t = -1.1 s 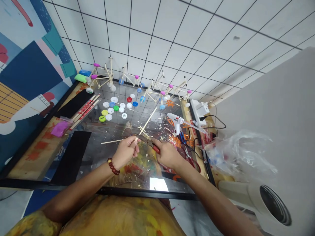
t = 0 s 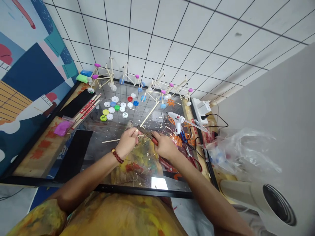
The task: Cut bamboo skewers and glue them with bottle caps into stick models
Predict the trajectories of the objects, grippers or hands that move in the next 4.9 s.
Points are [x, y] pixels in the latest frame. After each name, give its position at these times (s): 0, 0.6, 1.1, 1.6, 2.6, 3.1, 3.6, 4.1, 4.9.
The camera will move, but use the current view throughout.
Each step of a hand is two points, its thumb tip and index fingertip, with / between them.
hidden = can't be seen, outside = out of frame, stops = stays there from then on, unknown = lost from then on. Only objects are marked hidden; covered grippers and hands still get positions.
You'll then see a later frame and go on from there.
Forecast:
red-handled pliers: [150, 136] [149, 130] [158, 130] [156, 141] [148, 137] stops
long bamboo stick: [150, 114] [148, 108] [137, 125] stops
bunch of short bamboo pieces: [136, 132] [136, 125] [138, 125] [138, 127] [146, 140] [147, 144] [147, 148] [144, 143] [145, 144]
left hand: [139, 133]/[141, 135] [140, 127]/[141, 129] [140, 127]/[140, 129] [140, 126]/[140, 125] [150, 140]/[149, 140] [152, 147]/[150, 150] [153, 148]/[150, 152] [150, 141]/[148, 143] [152, 144]/[149, 147]
right hand: [155, 142]/[151, 136] [153, 136]/[152, 129] [162, 143]/[155, 132] [157, 147]/[160, 137] [144, 148]/[151, 139] [150, 143]/[147, 141] [148, 142]/[147, 144] [150, 159]/[154, 151] [146, 153]/[150, 146]

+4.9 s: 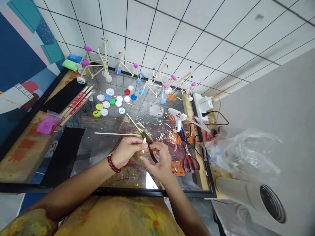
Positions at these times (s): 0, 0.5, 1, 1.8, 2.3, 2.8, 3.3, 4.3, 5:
red-handled pliers: [150, 146] [150, 146] [150, 146] [150, 146] [153, 147] [157, 151] [159, 151] [163, 152] [161, 152]
bunch of short bamboo pieces: [144, 145] [146, 153] [145, 145] [144, 145] [142, 139] [140, 137] [143, 139] [149, 150] [152, 152]
left hand: [151, 145]/[148, 148] [153, 151]/[151, 151] [150, 145]/[148, 145] [151, 145]/[147, 145] [148, 141]/[146, 141] [146, 139]/[144, 137] [148, 141]/[146, 139] [154, 152]/[152, 151] [151, 153]/[154, 155]
right hand: [144, 154]/[149, 147] [148, 143]/[147, 145] [144, 153]/[144, 138] [142, 152]/[146, 137] [155, 153]/[157, 156] [161, 166]/[156, 158] [172, 160]/[171, 155] [169, 171]/[172, 175] [152, 167]/[162, 163]

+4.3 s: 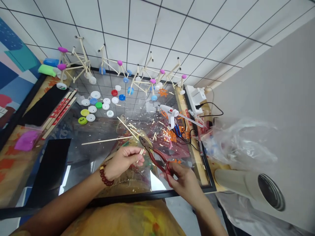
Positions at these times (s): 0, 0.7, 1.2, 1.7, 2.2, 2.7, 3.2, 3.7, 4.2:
red-handled pliers: [155, 155] [152, 156] [152, 158] [151, 154] [152, 150] [151, 153] [152, 153] [152, 152] [149, 152]
bunch of short bamboo pieces: [141, 153] [144, 155] [145, 159] [145, 159] [141, 151] [145, 154] [144, 155] [138, 151] [137, 150]
left hand: [145, 156]/[144, 154] [143, 157]/[147, 159] [141, 158]/[147, 163] [139, 160]/[148, 161] [140, 152]/[144, 153] [140, 153]/[146, 157] [141, 155]/[145, 160] [143, 151]/[142, 149] [142, 153]/[141, 148]
right hand: [164, 172]/[168, 176] [146, 171]/[156, 166] [150, 165]/[155, 165] [151, 168]/[153, 164] [156, 155]/[158, 155] [149, 162]/[154, 159] [151, 162]/[154, 162] [161, 151]/[170, 153] [144, 160]/[150, 160]

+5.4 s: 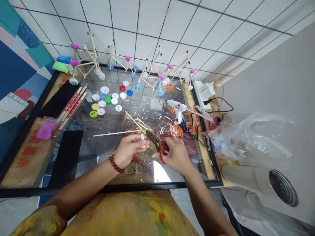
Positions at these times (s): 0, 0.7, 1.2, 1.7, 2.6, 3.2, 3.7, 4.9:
bunch of short bamboo pieces: [143, 140] [150, 144] [149, 146] [149, 146] [149, 146] [142, 137] [140, 135] [147, 141]
left hand: [149, 141]/[146, 139] [150, 147]/[153, 147] [151, 146]/[155, 148] [149, 146]/[155, 149] [150, 146]/[154, 147] [145, 136]/[143, 135] [145, 138]/[143, 136] [151, 142]/[149, 144]
right hand: [153, 151]/[164, 150] [154, 156]/[162, 150] [156, 153]/[161, 148] [158, 154]/[162, 152] [156, 151]/[161, 148] [149, 144]/[152, 145] [141, 144]/[143, 143] [144, 152]/[151, 140]

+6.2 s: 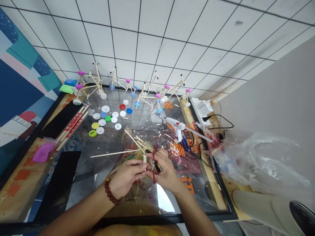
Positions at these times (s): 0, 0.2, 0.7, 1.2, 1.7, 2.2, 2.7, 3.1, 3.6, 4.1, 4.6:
red-handled pliers: [154, 164] [154, 165] [161, 163] [160, 161] [162, 168] stops
bunch of short bamboo pieces: [145, 161] [145, 161] [147, 165] [147, 169] [109, 135] [114, 138] [127, 144] [97, 133] [112, 136] [131, 146] [133, 150]
left hand: [149, 164]/[149, 166] [150, 165]/[149, 166] [152, 168]/[150, 170] [153, 171]/[152, 171] [114, 135]/[115, 134] [121, 140]/[120, 138] [133, 146]/[133, 144] [101, 131]/[101, 131] [120, 139]/[118, 135] [137, 151]/[136, 148] [137, 151]/[137, 150]
right hand: [144, 169]/[145, 154] [143, 171]/[144, 154] [148, 166]/[150, 155] [149, 163]/[153, 159] [196, 176]/[198, 176] [146, 143]/[145, 144] [140, 145]/[140, 146] [140, 147]/[138, 146] [131, 150]/[130, 148] [135, 148]/[134, 148] [136, 155]/[135, 142]

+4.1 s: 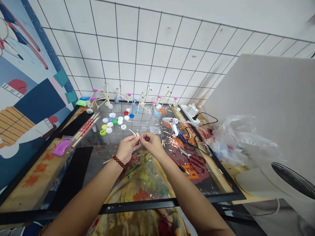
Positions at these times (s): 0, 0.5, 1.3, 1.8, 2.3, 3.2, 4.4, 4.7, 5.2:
red-handled pliers: [166, 165] [166, 165] [166, 165] [166, 165] [158, 148] hidden [148, 147] stops
bunch of short bamboo pieces: [137, 136] [139, 138] [141, 143] [141, 144] [117, 127] [141, 144] [139, 143] [141, 145] [140, 146]
left hand: [143, 136]/[141, 137] [143, 138]/[142, 139] [147, 143]/[145, 144] [149, 144]/[145, 145] [121, 124]/[119, 125] [147, 144]/[145, 144] [145, 144]/[142, 142] [147, 146]/[144, 145] [147, 145]/[144, 145]
right hand: [140, 138]/[139, 140] [142, 144]/[140, 132] [142, 150]/[136, 137] [143, 150]/[136, 139] [160, 153]/[162, 150] [151, 137]/[149, 135] [138, 151]/[137, 131] [140, 155]/[134, 139] [140, 156]/[134, 139]

